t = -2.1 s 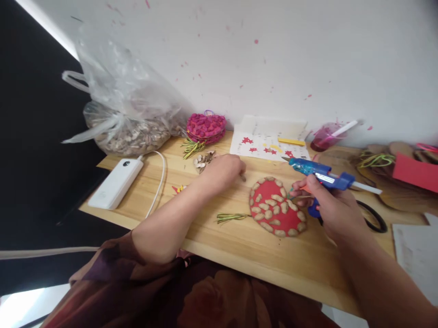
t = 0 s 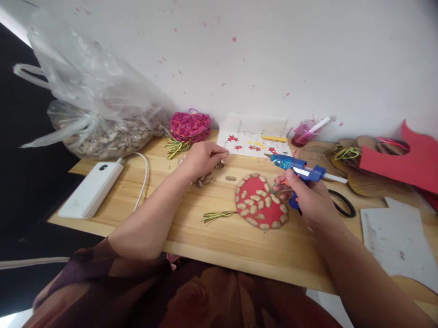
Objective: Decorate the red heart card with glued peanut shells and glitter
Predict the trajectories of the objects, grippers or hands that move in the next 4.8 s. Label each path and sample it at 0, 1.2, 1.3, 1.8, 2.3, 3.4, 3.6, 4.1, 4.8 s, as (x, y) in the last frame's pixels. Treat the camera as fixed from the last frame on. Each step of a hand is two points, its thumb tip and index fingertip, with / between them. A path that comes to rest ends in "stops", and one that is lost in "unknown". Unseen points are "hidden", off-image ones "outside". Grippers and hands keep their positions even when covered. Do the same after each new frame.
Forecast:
peanut shell: (220, 165) (225, 174) stops
left hand: (225, 157)/(229, 156) (220, 165)/(224, 166) (222, 163)/(225, 165) (224, 165)/(226, 167) (224, 156)/(229, 155) (233, 162)/(236, 164) (230, 158)/(232, 159) (221, 157)/(225, 156) (219, 151)/(222, 153)

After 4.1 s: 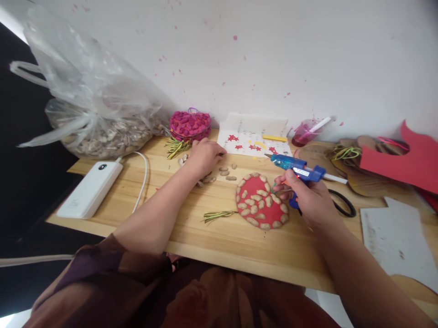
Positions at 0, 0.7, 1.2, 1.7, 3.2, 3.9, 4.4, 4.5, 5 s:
left hand: (221, 157)/(225, 156) (220, 151)/(223, 152) (223, 155)/(225, 156) (210, 155)/(216, 155) (212, 164)/(216, 163) (221, 163)/(223, 164) (212, 157)/(215, 156) (207, 161)/(213, 160) (208, 165)/(213, 165)

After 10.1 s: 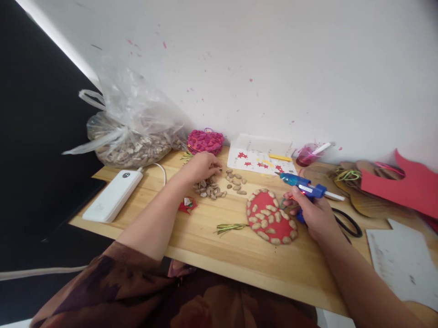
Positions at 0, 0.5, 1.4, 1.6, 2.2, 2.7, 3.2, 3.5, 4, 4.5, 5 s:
yellow-green string tassel: (187, 157) (187, 157) (187, 157) (187, 157) (213, 164) (198, 159) (196, 156) (198, 156) (199, 158) (197, 157) (202, 160)
left hand: (217, 170)/(219, 169) (222, 168)/(223, 169) (208, 168)/(216, 169) (215, 165)/(218, 166) (220, 150)/(213, 151) (215, 158)/(214, 162) (215, 157)/(215, 158) (218, 165)/(218, 165) (221, 163)/(221, 163) (217, 143)/(222, 151) (207, 169)/(208, 168)

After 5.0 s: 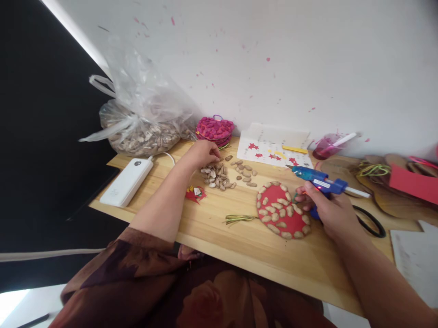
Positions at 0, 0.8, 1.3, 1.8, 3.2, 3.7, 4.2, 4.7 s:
left hand: (216, 159)/(217, 158) (205, 161)/(209, 159) (208, 160)/(211, 159) (200, 164)/(205, 163) (200, 166)/(206, 162) (196, 163)/(204, 161) (197, 167)/(203, 165) (202, 170)/(206, 169)

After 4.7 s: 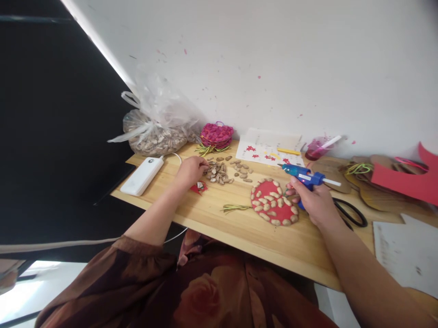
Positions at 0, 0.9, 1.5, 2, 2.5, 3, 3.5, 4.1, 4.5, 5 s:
left hand: (205, 167)/(209, 167) (211, 163)/(216, 162) (211, 160)/(212, 160) (214, 166)/(219, 162) (220, 162)/(221, 164) (220, 164)/(221, 164) (217, 163)/(221, 163) (221, 162)/(224, 163) (218, 161)/(222, 160) (221, 161)/(218, 161)

